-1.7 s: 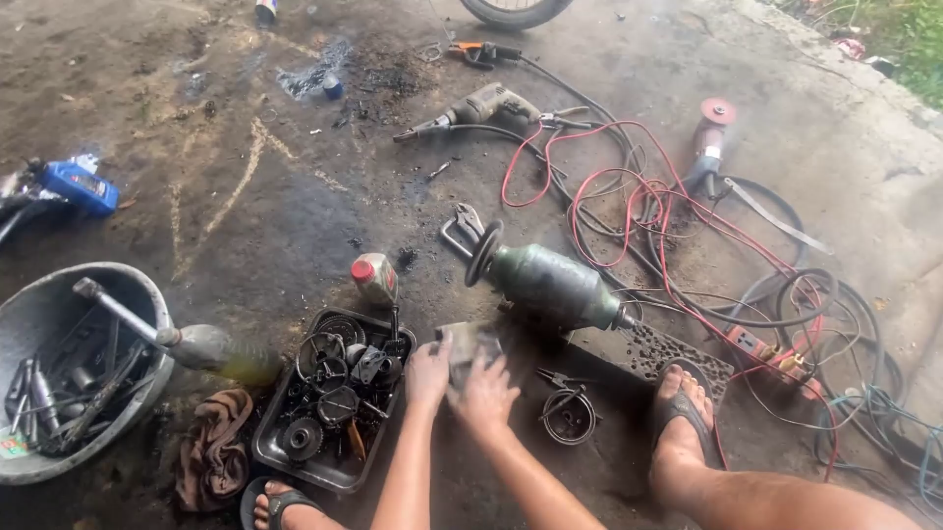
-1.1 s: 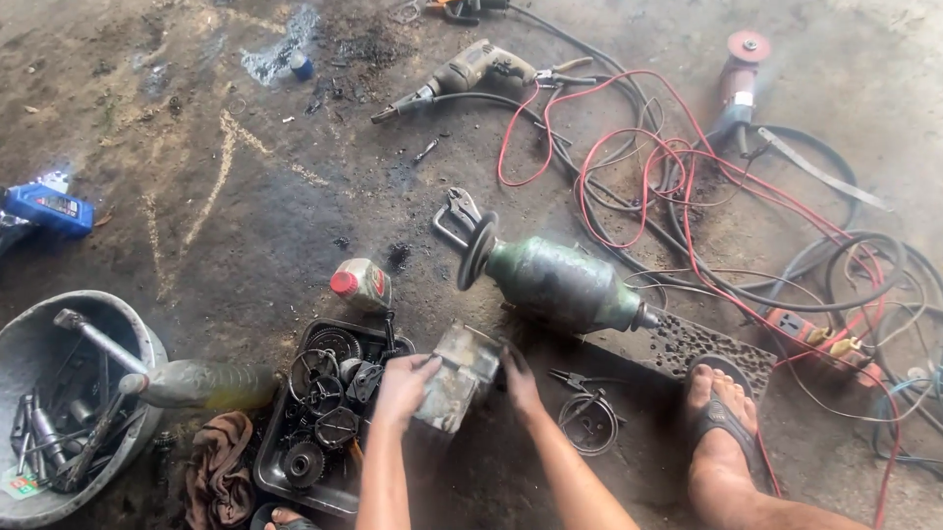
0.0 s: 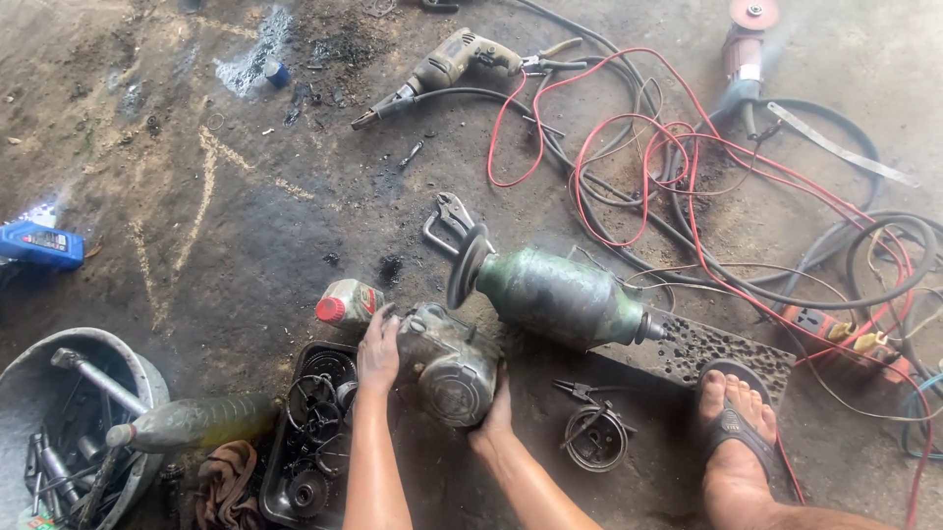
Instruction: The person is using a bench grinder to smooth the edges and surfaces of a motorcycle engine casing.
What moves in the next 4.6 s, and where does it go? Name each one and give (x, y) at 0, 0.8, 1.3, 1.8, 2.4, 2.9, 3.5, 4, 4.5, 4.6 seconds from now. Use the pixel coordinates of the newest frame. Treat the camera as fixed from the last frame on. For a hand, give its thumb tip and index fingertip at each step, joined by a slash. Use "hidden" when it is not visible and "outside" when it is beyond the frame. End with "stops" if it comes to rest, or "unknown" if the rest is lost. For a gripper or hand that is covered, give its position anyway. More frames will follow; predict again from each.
silver metal engine casing: (449, 367) (441, 347) (443, 339) (452, 347) (459, 349) (453, 342) (457, 361) (453, 367) (453, 346) (451, 340)
left hand: (391, 318)/(392, 304) (385, 299)/(389, 286) (391, 280)/(396, 274) (413, 282)/(420, 277) (419, 288)/(424, 278) (402, 288)/(405, 276) (423, 299)/(438, 289) (421, 301)/(436, 289) (390, 319)/(398, 310) (392, 312)/(400, 306)
right hand: (503, 360)/(464, 362) (498, 346)/(460, 344) (488, 334)/(446, 336) (505, 351)/(464, 349) (510, 356)/(479, 357) (504, 348)/(492, 355) (498, 381)/(493, 406) (486, 399)/(496, 412) (502, 332)/(516, 341) (502, 327)/(516, 341)

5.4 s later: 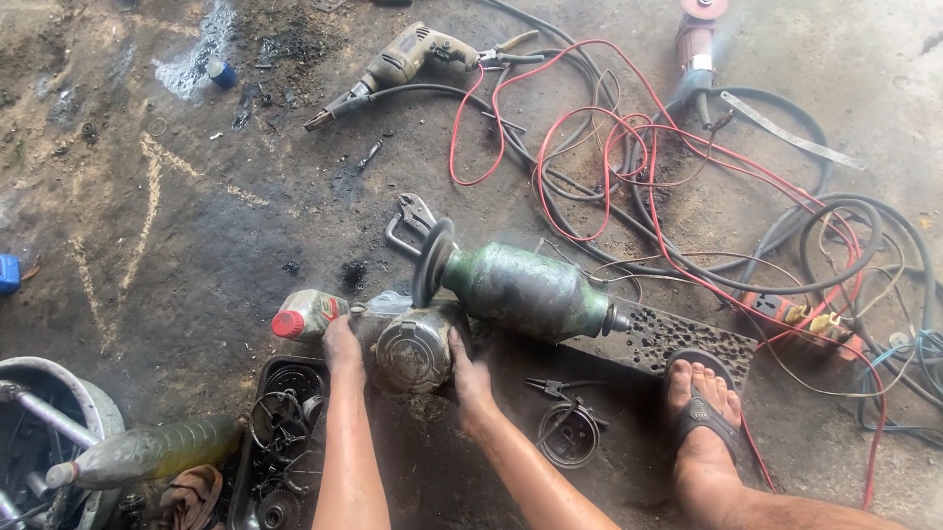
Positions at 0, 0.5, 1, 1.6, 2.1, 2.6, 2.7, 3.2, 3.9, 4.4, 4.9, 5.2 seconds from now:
silver metal engine casing: (408, 344) (409, 346) (405, 345) (396, 351) (391, 348) (377, 338) (381, 338) (390, 339) (375, 335) (372, 333) (412, 356) (415, 357)
left hand: (347, 319)/(359, 314) (338, 319)/(348, 317) (347, 329)/(361, 329) (329, 353)/(350, 357) (324, 343)/(334, 338) (297, 350)/(305, 348) (300, 347)/(308, 348) (314, 342)/(315, 348) (300, 348)/(325, 352) (338, 344)/(347, 353) (351, 373)/(350, 377) (299, 344)/(261, 344)
right hand: (451, 330)/(440, 353) (452, 340)/(437, 354) (439, 333)/(463, 342) (438, 325)/(452, 342) (445, 335)/(452, 347) (422, 321)/(434, 319) (426, 329)/(435, 329) (416, 344)/(440, 334) (394, 332)/(435, 317) (393, 336)/(424, 316) (441, 344)/(468, 337) (416, 345)/(451, 320)

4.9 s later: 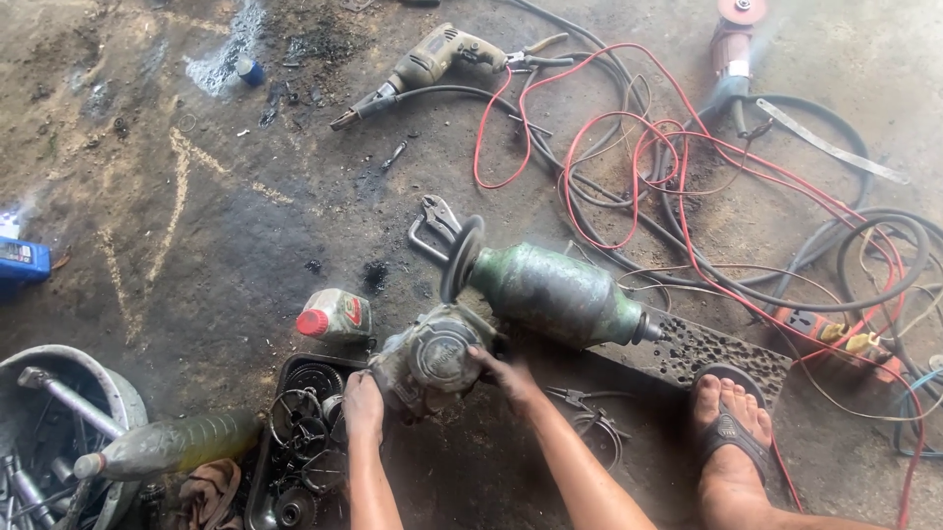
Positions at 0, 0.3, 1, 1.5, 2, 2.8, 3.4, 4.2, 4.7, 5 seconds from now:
silver metal engine casing: (433, 361) (440, 364) (435, 366) (450, 372) (454, 368) (407, 333) (416, 337) (429, 345) (427, 338) (435, 345)
grey oil bottle with red cap: (334, 317) (331, 324) (282, 312) stops
left hand: (370, 375)/(369, 379) (322, 345)/(285, 344) (269, 314)/(221, 305) (412, 335)/(408, 311) (436, 366)/(410, 314) (395, 324)/(377, 278) (408, 318)/(390, 277) (423, 316)/(405, 279) (414, 327)/(399, 273) (422, 336)/(405, 278)
right hand: (465, 352)/(490, 345) (442, 353)/(476, 328) (438, 363)/(474, 329) (472, 384)/(504, 346) (476, 389)/(505, 358) (420, 349)/(455, 333) (431, 342)/(458, 333) (446, 359)/(457, 340) (437, 366)/(455, 341) (445, 378)/(476, 349)

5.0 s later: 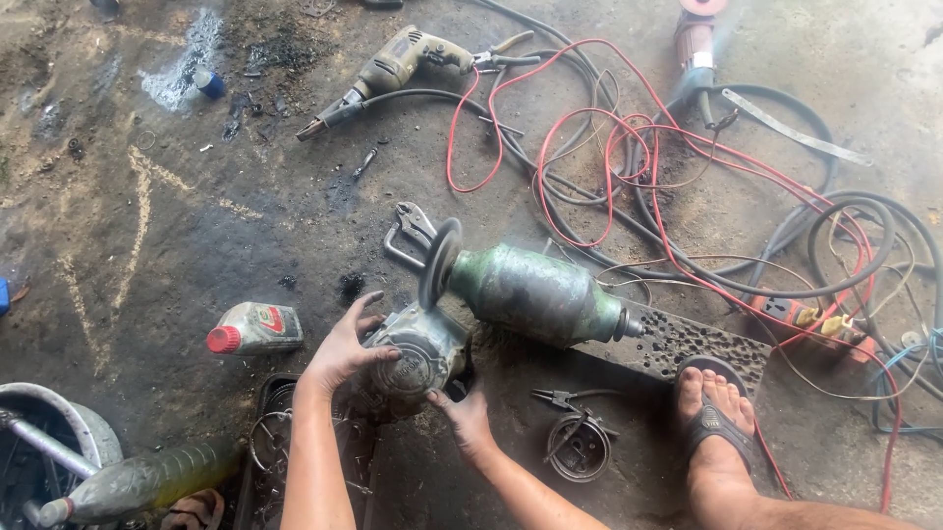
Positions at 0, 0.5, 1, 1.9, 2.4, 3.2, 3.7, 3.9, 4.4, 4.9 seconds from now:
silver metal engine casing: (414, 358) (428, 357) (404, 361) (415, 368) (408, 378) (400, 375) (401, 368) (412, 372) (414, 369) (406, 367)
left hand: (398, 352)/(380, 291) (410, 339)/(399, 292) (370, 350)/(358, 310) (376, 362)/(364, 345) (367, 381)/(361, 357) (353, 384)/(344, 357) (358, 376)/(334, 361) (369, 379)/(349, 358) (367, 376)/(348, 367) (369, 371)/(359, 347)
right hand: (427, 391)/(458, 357) (438, 375)/(477, 351) (412, 373)/(450, 356) (419, 355)/(458, 332) (421, 380)/(457, 329) (423, 389)/(439, 338) (427, 381)/(443, 336) (436, 383)/(451, 340) (433, 376)/(457, 327) (432, 376)/(442, 342)

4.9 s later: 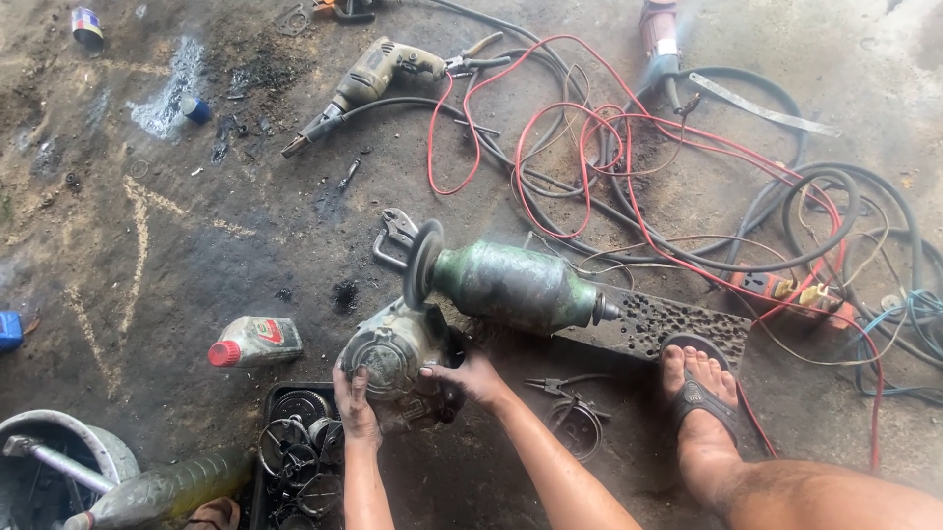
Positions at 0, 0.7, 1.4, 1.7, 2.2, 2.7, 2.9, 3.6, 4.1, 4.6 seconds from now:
silver metal engine casing: (398, 364) (407, 373) (398, 369) (386, 361) (370, 332) (401, 354) (389, 346) (400, 355) (389, 357) (375, 338)
left hand: (362, 370)/(353, 349) (369, 393)/(360, 359) (353, 386)/(352, 358) (341, 380)/(349, 358) (324, 347)/(322, 344) (359, 345)/(344, 363) (336, 334)/(360, 340) (352, 355)/(356, 349) (340, 373)/(357, 355) (324, 356)/(328, 344)
right hand: (420, 370)/(431, 337) (429, 393)/(455, 335) (415, 386)/(443, 327) (408, 375)/(421, 336) (399, 346)/(409, 331) (432, 367)/(443, 368) (422, 361)/(448, 369) (435, 383)/(451, 363) (431, 388)/(440, 345) (417, 357)/(440, 366)

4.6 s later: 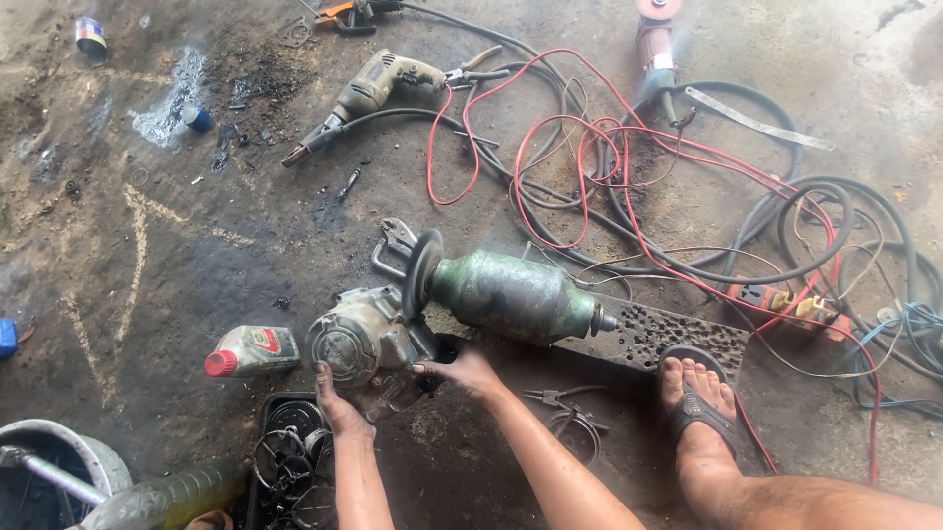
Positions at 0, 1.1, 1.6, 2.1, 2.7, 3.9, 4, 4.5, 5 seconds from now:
silver metal engine casing: (373, 349) (369, 348) (379, 349) (384, 372) (391, 382) (375, 368) (377, 368) (374, 366) (369, 372)
left hand: (321, 367)/(325, 355) (321, 361)/(328, 362) (330, 357)/(347, 357) (319, 400)/(335, 375) (326, 396)/(328, 363) (323, 391)/(309, 368) (331, 401)/(312, 376) (326, 387)/(313, 359) (318, 396)/(319, 373)
right hand: (414, 368)/(437, 377) (422, 360)/(432, 367) (422, 356)/(432, 349) (418, 392)/(450, 348) (443, 380)/(452, 339) (419, 342)/(428, 357) (426, 350)/(427, 363) (423, 353)/(427, 361) (395, 357)/(425, 329)

